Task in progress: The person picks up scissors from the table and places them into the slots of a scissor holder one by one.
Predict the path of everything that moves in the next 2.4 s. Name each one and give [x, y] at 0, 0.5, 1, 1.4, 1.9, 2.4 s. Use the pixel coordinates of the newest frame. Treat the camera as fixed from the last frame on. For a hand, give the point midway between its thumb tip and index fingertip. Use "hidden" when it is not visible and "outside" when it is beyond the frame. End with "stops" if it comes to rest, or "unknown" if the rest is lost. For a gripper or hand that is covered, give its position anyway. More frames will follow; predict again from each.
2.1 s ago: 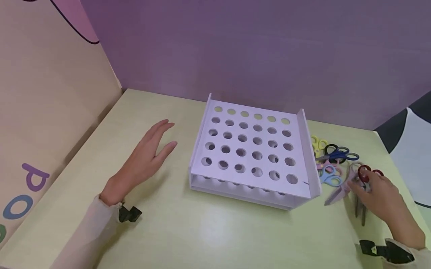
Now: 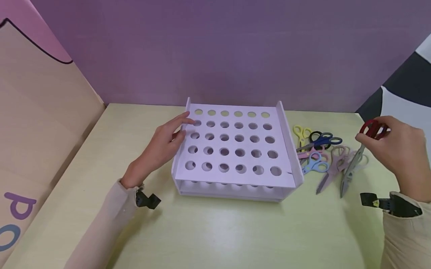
red-handled scissors: [364, 146] [361, 140] [346, 130] [343, 127] [329, 111] [307, 90]
right hand: [369, 132] [374, 121] [357, 116] [356, 109] [347, 93] [322, 73]

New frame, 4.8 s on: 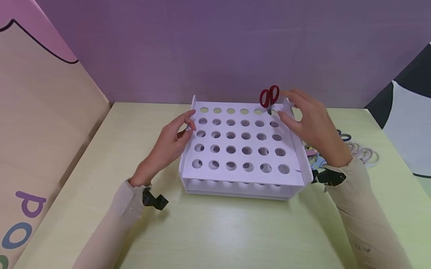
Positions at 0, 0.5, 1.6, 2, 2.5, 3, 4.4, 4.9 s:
small light blue scissors: [318, 162] [318, 162] [318, 162] [321, 164] [321, 163] [324, 159] [325, 145] [328, 136]
right hand: [285, 106] [305, 114] [327, 150] [326, 158] [326, 159] [331, 155] [335, 139] [338, 129]

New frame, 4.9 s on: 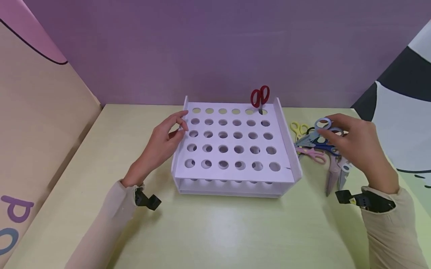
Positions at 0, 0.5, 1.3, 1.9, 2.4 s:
small light blue scissors: [315, 134] [319, 127] [321, 116] [283, 107] [265, 93]
right hand: [324, 127] [330, 120] [334, 102] [292, 99] [273, 88]

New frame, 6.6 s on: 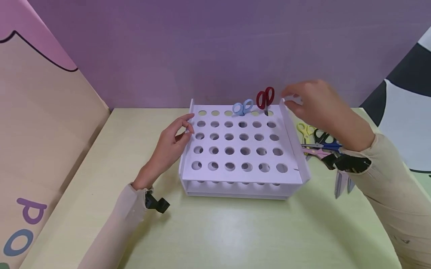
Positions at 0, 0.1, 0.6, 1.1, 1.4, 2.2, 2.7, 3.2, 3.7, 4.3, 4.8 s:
navy blue-handled scissors: [327, 146] [327, 146] [327, 146] [327, 146] [327, 146] [327, 145] [327, 146] [327, 145] [328, 144] [330, 142] [332, 139]
right hand: [289, 104] [292, 106] [307, 119] [325, 128] [335, 129] [340, 142] [339, 145] [338, 144] [339, 142] [343, 140] [345, 136]

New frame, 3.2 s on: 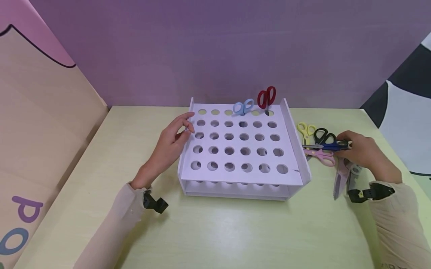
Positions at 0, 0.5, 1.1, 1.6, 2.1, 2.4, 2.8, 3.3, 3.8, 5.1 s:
navy blue-handled scissors: [328, 146] [329, 145] [331, 143] [334, 140] [335, 134] [333, 130] [329, 128] [329, 125] [330, 120] [326, 99]
right hand: [340, 145] [340, 144] [345, 141] [346, 137] [345, 126] [347, 124] [342, 121] [343, 118] [344, 114] [348, 90]

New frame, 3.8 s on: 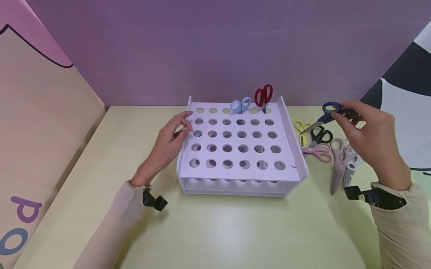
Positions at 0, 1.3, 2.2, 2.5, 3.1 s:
navy blue-handled scissors: [325, 118] [322, 97] [287, 87] [273, 83] [245, 80]
right hand: [340, 112] [343, 89] [306, 78] [290, 74] [258, 70]

